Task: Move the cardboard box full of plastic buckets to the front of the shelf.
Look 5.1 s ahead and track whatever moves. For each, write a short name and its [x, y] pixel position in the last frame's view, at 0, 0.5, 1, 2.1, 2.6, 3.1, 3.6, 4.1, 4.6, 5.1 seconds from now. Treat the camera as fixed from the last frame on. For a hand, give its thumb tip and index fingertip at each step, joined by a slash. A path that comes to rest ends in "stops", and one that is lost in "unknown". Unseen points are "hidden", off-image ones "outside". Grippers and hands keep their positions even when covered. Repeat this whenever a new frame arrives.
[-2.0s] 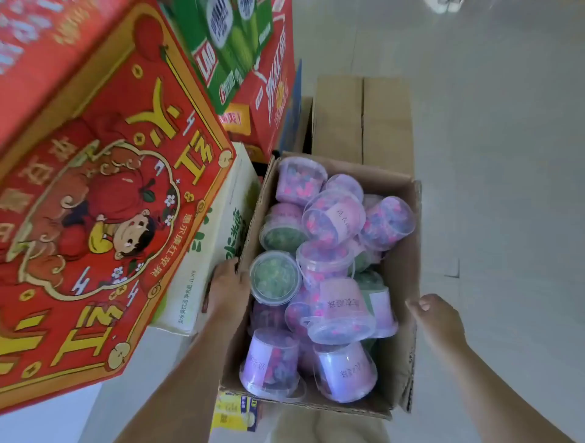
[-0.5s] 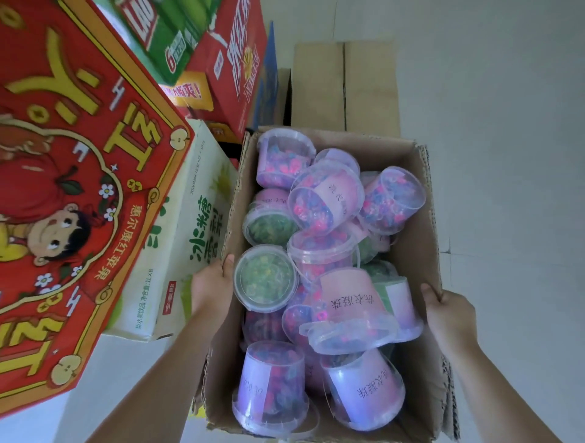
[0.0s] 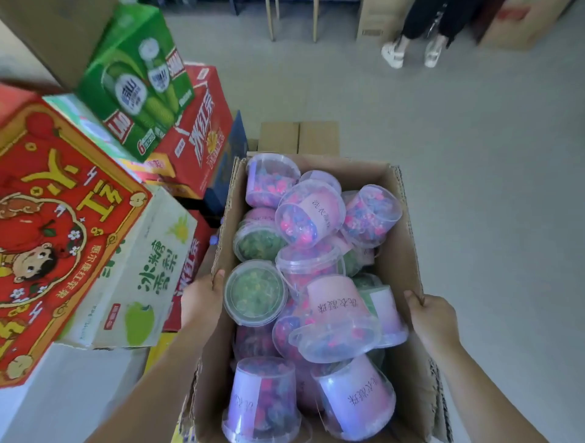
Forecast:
open cardboard box: [315, 306] [431, 240] [458, 128] outside outside outside outside outside outside outside
clear bucket of pink and blue pods: [336, 318] [478, 248] [497, 110] outside outside outside outside outside outside outside
clear bucket of pink and blue pods: [311, 212] [421, 146] [447, 44] outside outside outside outside outside outside outside
clear bucket of pink and blue pods: [263, 400] [409, 330] [442, 181] [371, 36] outside outside outside outside outside outside
clear bucket of green pods: [384, 313] [519, 242] [532, 111] outside outside outside outside outside outside outside
clear bucket of pink and blue pods: [355, 397] [509, 318] [523, 163] [409, 8] outside outside outside outside outside outside
clear bucket of pink and blue pods: [311, 264] [439, 196] [463, 78] outside outside outside outside outside outside outside
left hand: [221, 268]/[220, 287] [350, 204]/[342, 221] [388, 87]/[391, 112] outside outside outside outside outside outside outside
right hand: [411, 291]/[420, 319] [551, 210]/[577, 234] [554, 87]/[576, 93] outside outside outside outside outside outside outside

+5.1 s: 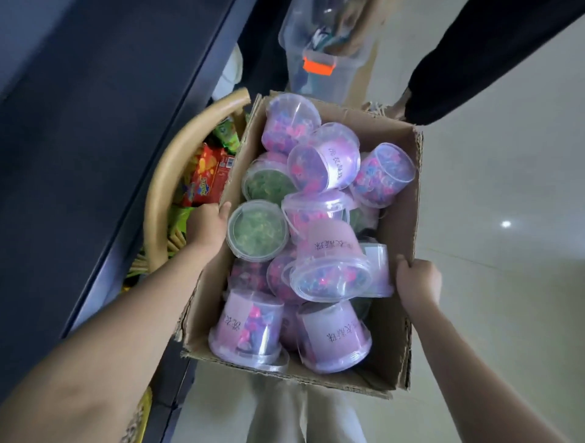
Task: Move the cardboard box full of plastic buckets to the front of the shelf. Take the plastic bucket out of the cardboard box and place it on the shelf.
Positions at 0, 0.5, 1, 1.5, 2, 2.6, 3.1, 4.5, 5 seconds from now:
open cardboard box: [311, 242] [305, 229] [309, 238] [315, 227] stops
clear bucket of pink and blue pods: [329, 261] [318, 264] [315, 263] [318, 264] [318, 264] [316, 258] [300, 264] [244, 289] hidden
clear bucket of pink and blue pods: [324, 160] [315, 164] [314, 160] [313, 166] [313, 166] [315, 169] [315, 159] [264, 123] hidden
clear bucket of pink and blue pods: [249, 329] [244, 314] stops
clear bucket of green pods: [377, 269] [362, 267] [358, 258] [352, 259] [352, 259] [352, 259] [352, 259] [352, 259] hidden
clear bucket of pink and blue pods: [333, 336] [320, 328] [321, 322] [323, 327] [323, 327] [323, 327] [323, 327] [323, 327] hidden
left hand: [226, 199]/[218, 221] [223, 199]/[214, 217] [211, 243]/[204, 238] [270, 310]/[268, 305] [324, 305]/[333, 302] [324, 246]/[332, 283] [296, 255]/[292, 303] [223, 316]/[229, 305] unknown
right hand: [403, 255]/[402, 274] [387, 259]/[386, 272] [392, 235]/[406, 242] [381, 201]/[388, 195] [329, 158]/[333, 152] [300, 157]/[314, 153] [307, 151]/[306, 141] [268, 113]/[242, 81] unknown

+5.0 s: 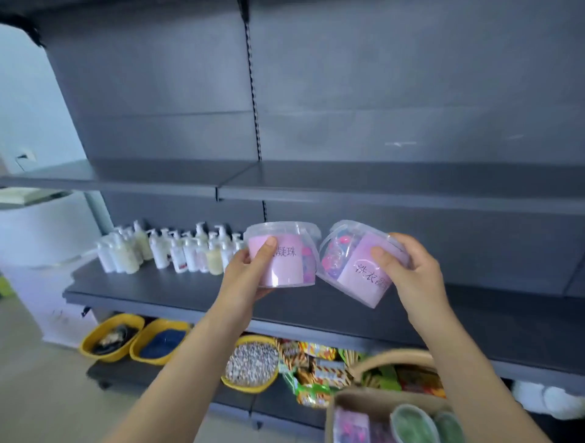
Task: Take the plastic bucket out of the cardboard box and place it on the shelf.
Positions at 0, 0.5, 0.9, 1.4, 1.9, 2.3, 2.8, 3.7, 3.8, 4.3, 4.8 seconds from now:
clear bucket of pink and blue pods: [282, 255] [242, 175] [253, 155] [256, 154] [267, 155] stops
clear bucket of pink and blue pods: [362, 262] [299, 181] [295, 157] [291, 157] [295, 155] stops
left hand: [267, 236]/[268, 242] [231, 160]/[238, 170] [250, 144]/[247, 147] [256, 149]/[252, 147] [264, 161]/[260, 157] [265, 160]/[260, 158] [248, 149]/[248, 146] [221, 193]/[222, 181] [222, 212]/[223, 199] [255, 356]/[259, 335] outside
right hand: [369, 248]/[376, 239] [301, 171]/[306, 158] [292, 149]/[296, 139] [287, 150]/[293, 144] [292, 157]/[296, 148] [293, 156]/[297, 146] [293, 153]/[299, 143] [293, 207]/[305, 181] [293, 226]/[310, 199] [341, 389]/[355, 357] outside

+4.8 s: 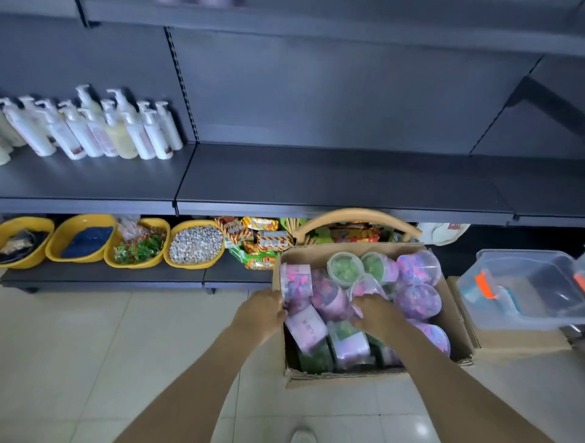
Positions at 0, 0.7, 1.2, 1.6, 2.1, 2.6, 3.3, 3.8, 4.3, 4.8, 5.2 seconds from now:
clear bucket of pink and blue pods: [296, 282] [296, 282] [296, 282] [296, 279] [308, 272] [316, 227] [293, 19] outside outside outside outside
clear bucket of green pods: [348, 343] [348, 343] [353, 335] [351, 323] [360, 300] [373, 235] [391, 25] outside outside outside outside
left hand: [283, 306]/[281, 298] [307, 319]/[301, 310] [309, 287]/[306, 299] [300, 268]/[301, 285] [313, 272]/[311, 282] [316, 224]/[305, 222] [301, 10]/[278, 21] outside outside outside outside
right hand: [349, 318]/[354, 307] [347, 352]/[341, 314] [346, 354]/[366, 331] [347, 327]/[361, 317] [358, 296]/[369, 297] [376, 225]/[389, 217] [391, 12]/outside outside outside outside outside

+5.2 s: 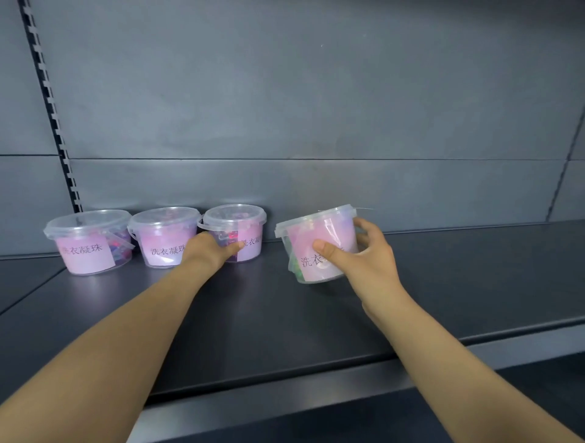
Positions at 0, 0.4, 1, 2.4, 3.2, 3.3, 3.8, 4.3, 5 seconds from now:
clear bucket of green pods: [318, 244] [377, 271] hidden outside [461, 223] stops
left hand: [240, 241]/[219, 247] [276, 281]/[277, 285] unknown
right hand: [316, 245]/[346, 216] [399, 276]/[421, 240] unknown

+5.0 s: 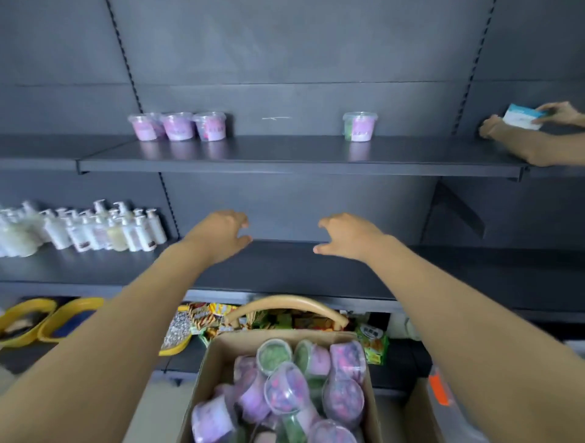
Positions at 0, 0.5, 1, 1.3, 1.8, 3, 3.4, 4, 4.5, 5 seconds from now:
clear bucket of pink and blue pods: [213, 420] [213, 420] [213, 420] [214, 423] [214, 432] [216, 403] [216, 349] [181, 283] [80, 198] [82, 142]
clear bucket of pink and blue pods: [287, 389] [287, 389] [287, 389] [285, 386] [288, 389] [290, 370] [278, 341] [250, 269] [165, 194] [142, 142]
left hand: [248, 238]/[244, 226] [219, 392]/[214, 387] [208, 423]/[206, 423] [213, 432]/[213, 435] [214, 410]/[222, 435] [228, 381]/[201, 398] [218, 332]/[199, 332] [162, 285]/[135, 266] [29, 196]/[18, 176] [44, 130]/[39, 118]
right hand: [314, 252]/[323, 232] [300, 396]/[311, 380] [278, 396]/[293, 388] [278, 390]/[300, 389] [277, 380]/[301, 385] [281, 360]/[303, 356] [269, 330]/[290, 322] [234, 267]/[269, 233] [133, 187]/[183, 154] [115, 132]/[155, 111]

